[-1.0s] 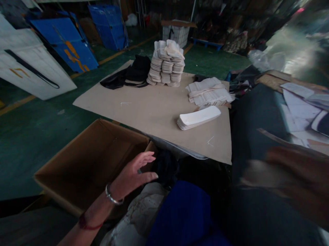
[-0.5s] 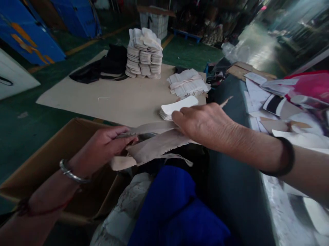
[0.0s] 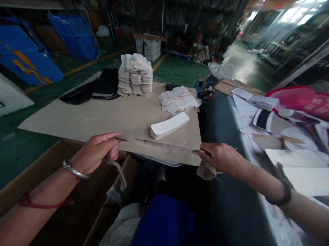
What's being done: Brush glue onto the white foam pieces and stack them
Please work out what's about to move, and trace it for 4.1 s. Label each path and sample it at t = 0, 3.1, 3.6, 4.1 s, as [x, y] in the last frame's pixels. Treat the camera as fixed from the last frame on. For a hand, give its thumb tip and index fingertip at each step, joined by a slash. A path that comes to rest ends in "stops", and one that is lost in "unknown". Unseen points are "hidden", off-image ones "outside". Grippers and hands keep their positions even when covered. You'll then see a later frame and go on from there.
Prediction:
stack of white foam pieces: [169, 126] [180, 132] [188, 157] [185, 181]
long beige fabric strip: [158, 146] [128, 107] stops
left hand: [120, 141]/[122, 140] [184, 138]/[178, 140] [185, 171]/[187, 167] [194, 211]/[190, 183]
right hand: [199, 151]/[205, 156] [184, 129]/[176, 133] [192, 153]/[184, 151] [193, 195]/[189, 173]

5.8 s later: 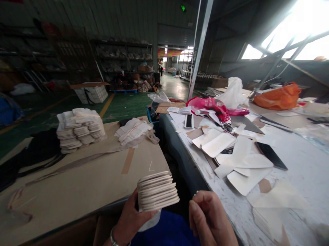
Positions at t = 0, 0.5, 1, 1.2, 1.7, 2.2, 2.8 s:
stack of white foam pieces: [156, 196] [158, 196] [160, 195] [162, 194] [162, 195] [160, 197] [162, 198]

